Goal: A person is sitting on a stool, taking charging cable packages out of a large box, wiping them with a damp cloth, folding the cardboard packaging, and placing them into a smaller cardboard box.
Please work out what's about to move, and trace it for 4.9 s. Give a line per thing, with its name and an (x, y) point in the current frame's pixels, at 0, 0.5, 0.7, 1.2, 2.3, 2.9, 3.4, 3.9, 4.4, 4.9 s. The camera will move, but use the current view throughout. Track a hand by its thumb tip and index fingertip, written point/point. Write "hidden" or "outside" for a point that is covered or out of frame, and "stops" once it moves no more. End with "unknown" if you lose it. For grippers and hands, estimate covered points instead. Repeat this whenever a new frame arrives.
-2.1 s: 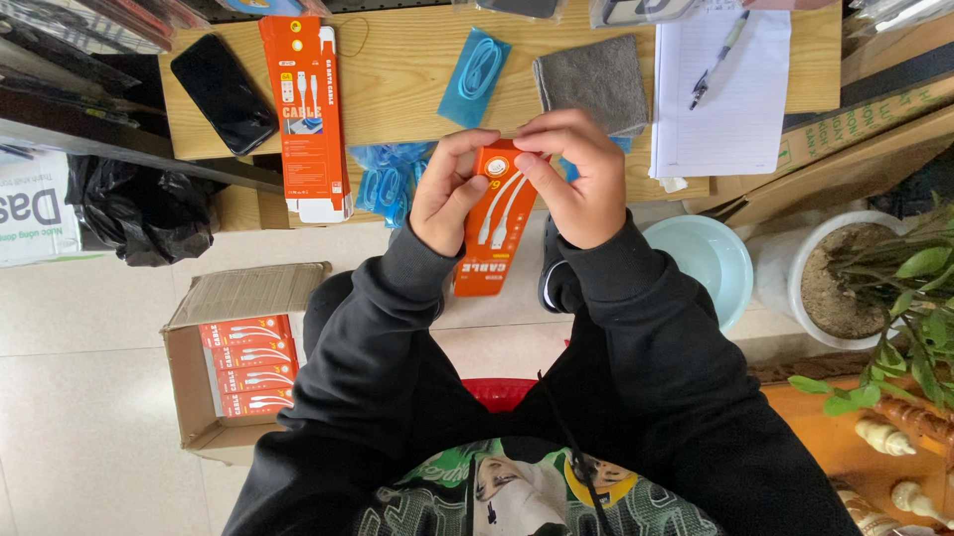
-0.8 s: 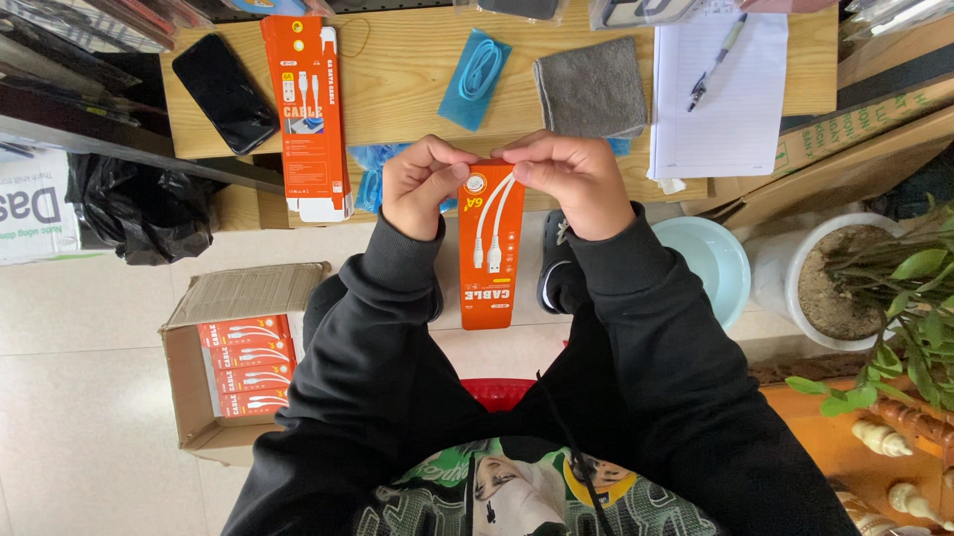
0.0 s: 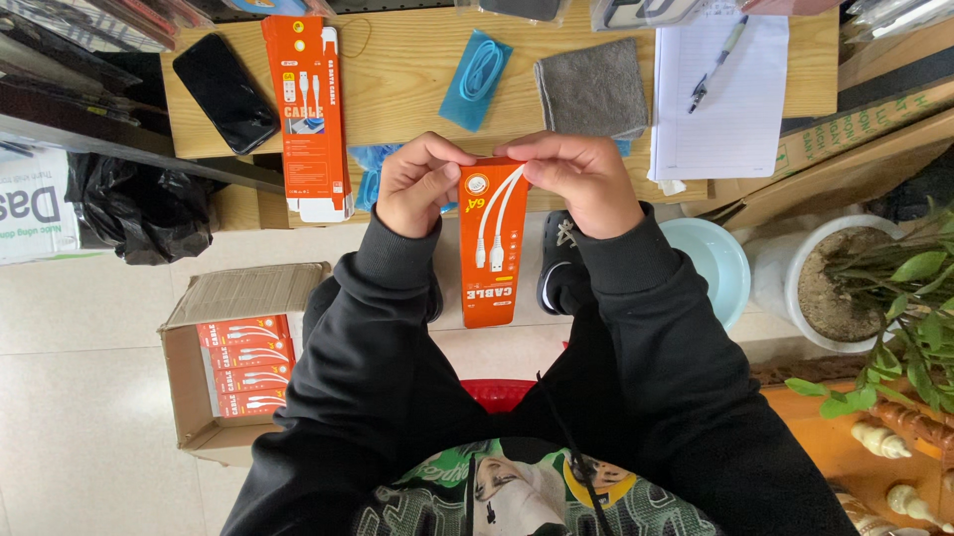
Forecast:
orange cable packaging box: (492, 241) (493, 224) (493, 223) (505, 227) (490, 206) (495, 221) (496, 224) (491, 229) (436, 143) (509, 115)
left hand: (457, 165)/(469, 158) (475, 163)/(473, 151) (468, 160)/(466, 150) (484, 166)/(483, 155) (472, 159)/(473, 147) (478, 170)/(478, 152) (475, 165)/(474, 158) (473, 166)/(470, 163) (332, 108)/(323, 109) (400, 126)/(368, 73)
right hand: (523, 167)/(512, 150) (515, 161)/(514, 139) (516, 165)/(514, 142) (512, 159)/(509, 150) (521, 162)/(508, 135) (525, 157)/(515, 137) (509, 167)/(506, 153) (509, 169)/(506, 157) (509, 190)/(505, 144) (573, 116)/(584, 95)

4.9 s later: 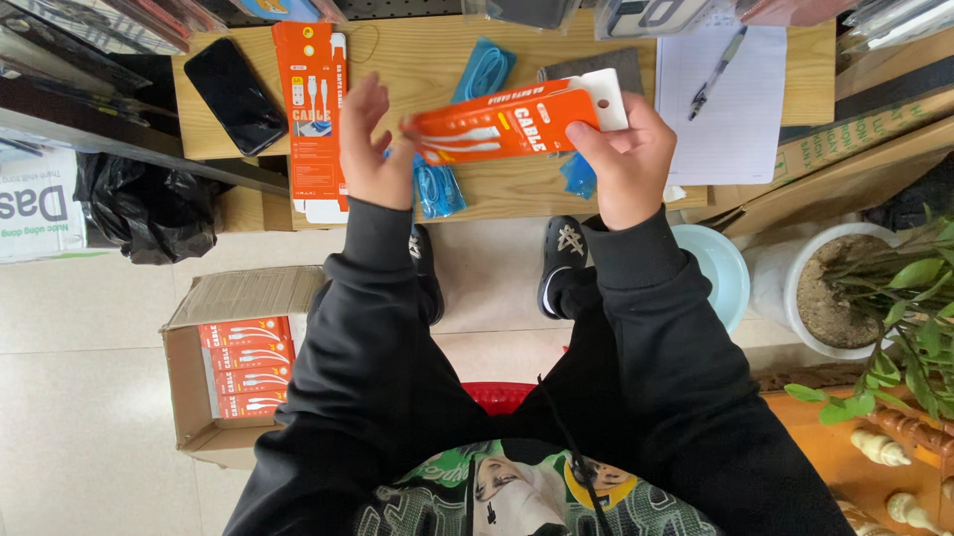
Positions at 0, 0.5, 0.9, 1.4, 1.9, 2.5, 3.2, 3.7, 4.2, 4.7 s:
orange cable packaging box: (514, 122) (505, 180) (511, 182) (502, 180) (495, 192) (493, 201) (497, 233) stops
left hand: (406, 131)/(376, 80) (502, 178)/(479, 131) (495, 185)/(474, 154) (494, 175)/(465, 136) (476, 163)/(455, 129) (485, 169)/(466, 130) (489, 185)/(471, 179) (490, 193)/(470, 186) (496, 191)/(474, 188) (496, 185)/(482, 179)
right hand: (577, 123)/(588, 103) (517, 173)/(554, 131) (522, 176)/(553, 144) (515, 172)/(539, 137) (516, 186)/(529, 143) (518, 180)/(528, 150) (518, 180)/(523, 180) (508, 186)/(515, 191) (499, 195)/(508, 195) (499, 194)/(506, 190)

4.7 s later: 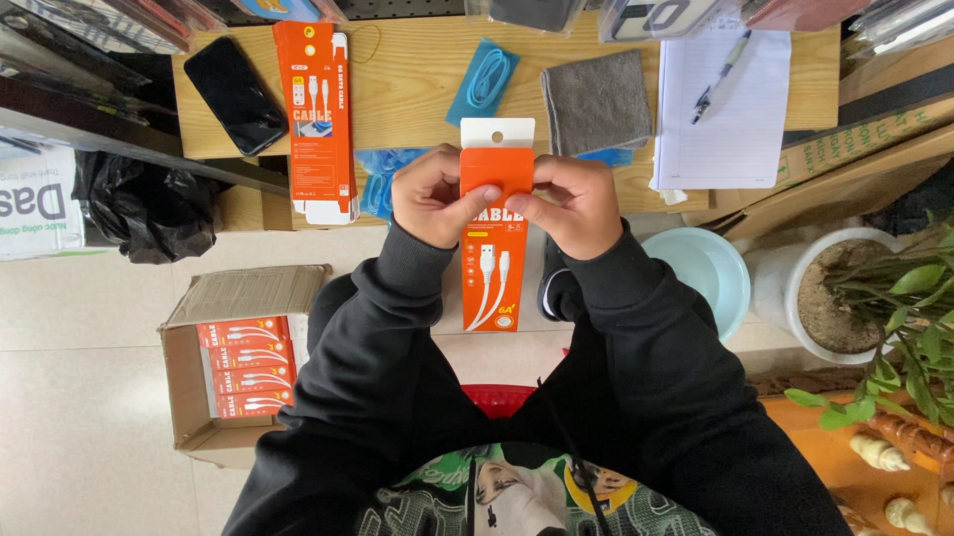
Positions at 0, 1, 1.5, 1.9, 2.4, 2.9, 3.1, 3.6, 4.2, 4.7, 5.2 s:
orange cable packaging box: (495, 231) (495, 230) (503, 222) (502, 204) (507, 188) (506, 198) (497, 191) (504, 178) (513, 206) (511, 211) (510, 199)
left hand: (498, 188)/(484, 181) (500, 191)/(490, 186) (498, 188)/(493, 168) (501, 178)/(496, 168) (510, 181)/(506, 171) (507, 196)/(488, 171) (495, 185)/(462, 155) (500, 184)/(471, 158) (518, 202)/(509, 192) (516, 199)/(504, 179) (510, 192)/(505, 189)
right hand: (501, 197)/(508, 193) (503, 200)/(506, 189) (514, 183)/(518, 177) (515, 174)/(519, 170) (516, 176)/(517, 164) (520, 187)/(528, 171) (523, 181)/(536, 155) (556, 151)/(561, 119) (540, 175)/(556, 160) (534, 176)/(535, 168) (546, 174)/(535, 162)

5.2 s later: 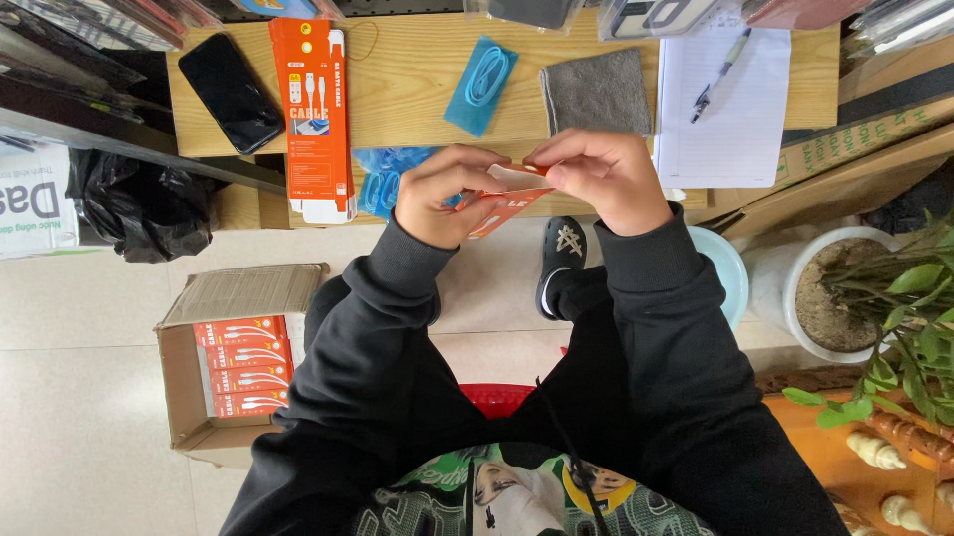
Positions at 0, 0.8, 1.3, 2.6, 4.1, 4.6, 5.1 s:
left hand: (509, 191)/(504, 188) (505, 189)/(505, 195) (506, 197)/(495, 192) (503, 205)/(502, 202) (505, 195)/(496, 208) (499, 197)/(491, 196) (496, 198)/(488, 204)
right hand: (544, 172)/(534, 161) (524, 198)/(514, 174) (524, 206)/(514, 178) (508, 204)/(509, 206) (517, 193)/(519, 207) (524, 183)/(527, 201) (513, 199)/(514, 198)

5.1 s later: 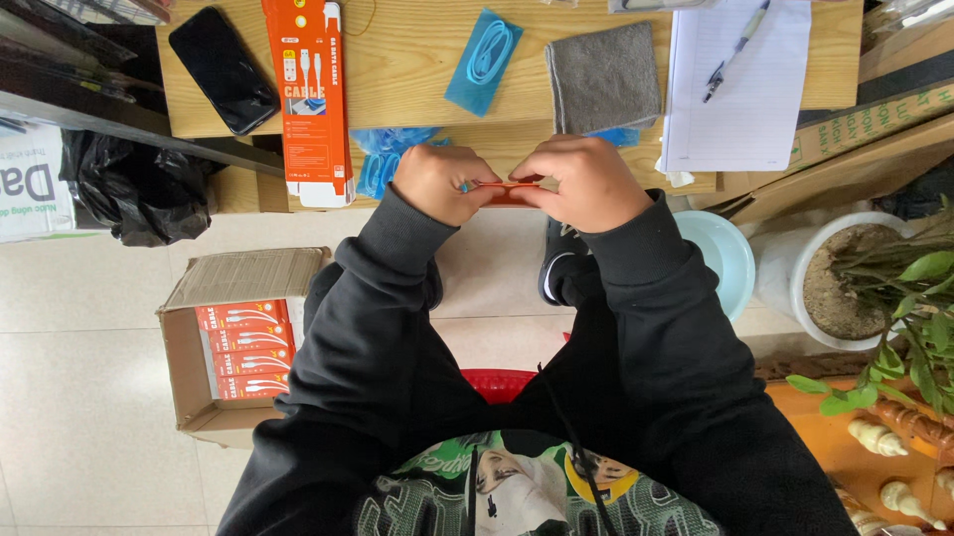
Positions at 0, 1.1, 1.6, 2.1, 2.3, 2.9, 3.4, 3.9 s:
orange cable packaging box: (507, 194) (503, 253) (500, 195) (504, 191) (515, 196) (506, 193) (501, 213) (501, 238)
left hand: (499, 182)/(491, 189) (514, 204)/(508, 206) (492, 180)/(492, 177) (492, 177)/(497, 183) (503, 182)/(506, 187) (492, 188)/(491, 186) (490, 187)/(490, 186) (497, 203)/(491, 211)
right hand: (517, 183)/(517, 182) (525, 201)/(538, 223) (528, 176)/(528, 186) (526, 177)/(534, 190) (528, 184)/(539, 187) (519, 183)/(537, 192) (516, 189)/(524, 196) (508, 202)/(518, 215)

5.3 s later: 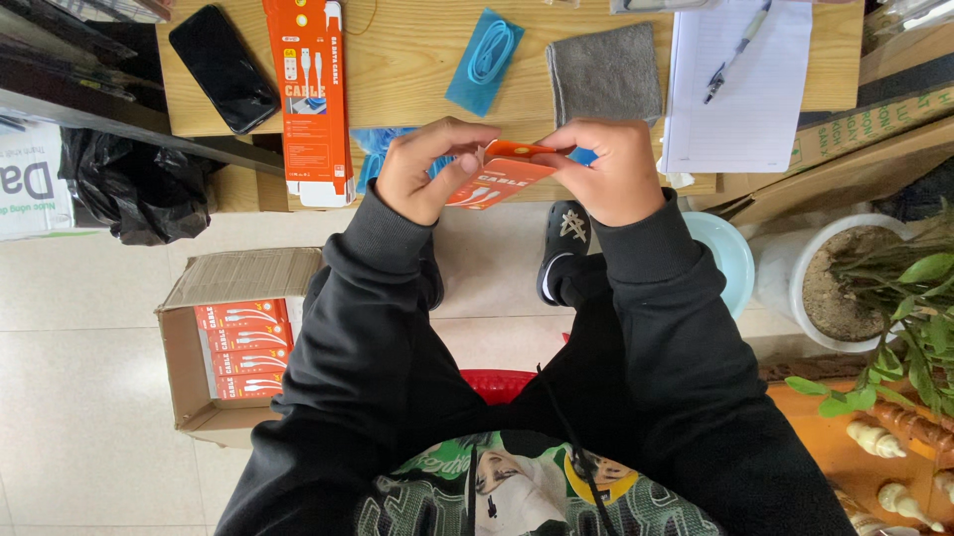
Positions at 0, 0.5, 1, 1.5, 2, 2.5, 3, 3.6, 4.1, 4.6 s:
orange cable packaging box: (499, 174) (453, 119) (394, 114) (421, 123) (508, 140) (505, 159) (505, 144) (512, 151) (511, 176) (497, 191)
coiled cable in blue plastic bag: (484, 63) (484, 63) (481, 58) (508, 76) (643, 76) (557, 111) hidden hidden hidden hidden
left hand: (482, 153)/(498, 132) (437, 126)/(429, 92) (367, 93)/(334, 68) (399, 105)/(367, 87) (470, 145)/(507, 140) (477, 158)/(502, 132) (478, 148)/(493, 129) (490, 153)/(504, 150) (482, 166)/(492, 157) (481, 179)/(473, 184)
right hand: (532, 151)/(539, 153) (571, 96)/(566, 90) (483, 121)/(466, 91) (534, 69)/(529, 66) (703, 58)/(705, 53) (603, 92)/(603, 87) (552, 119)/(548, 110) (553, 130)/(550, 115) (525, 164)/(527, 168) (512, 173)/(520, 186)

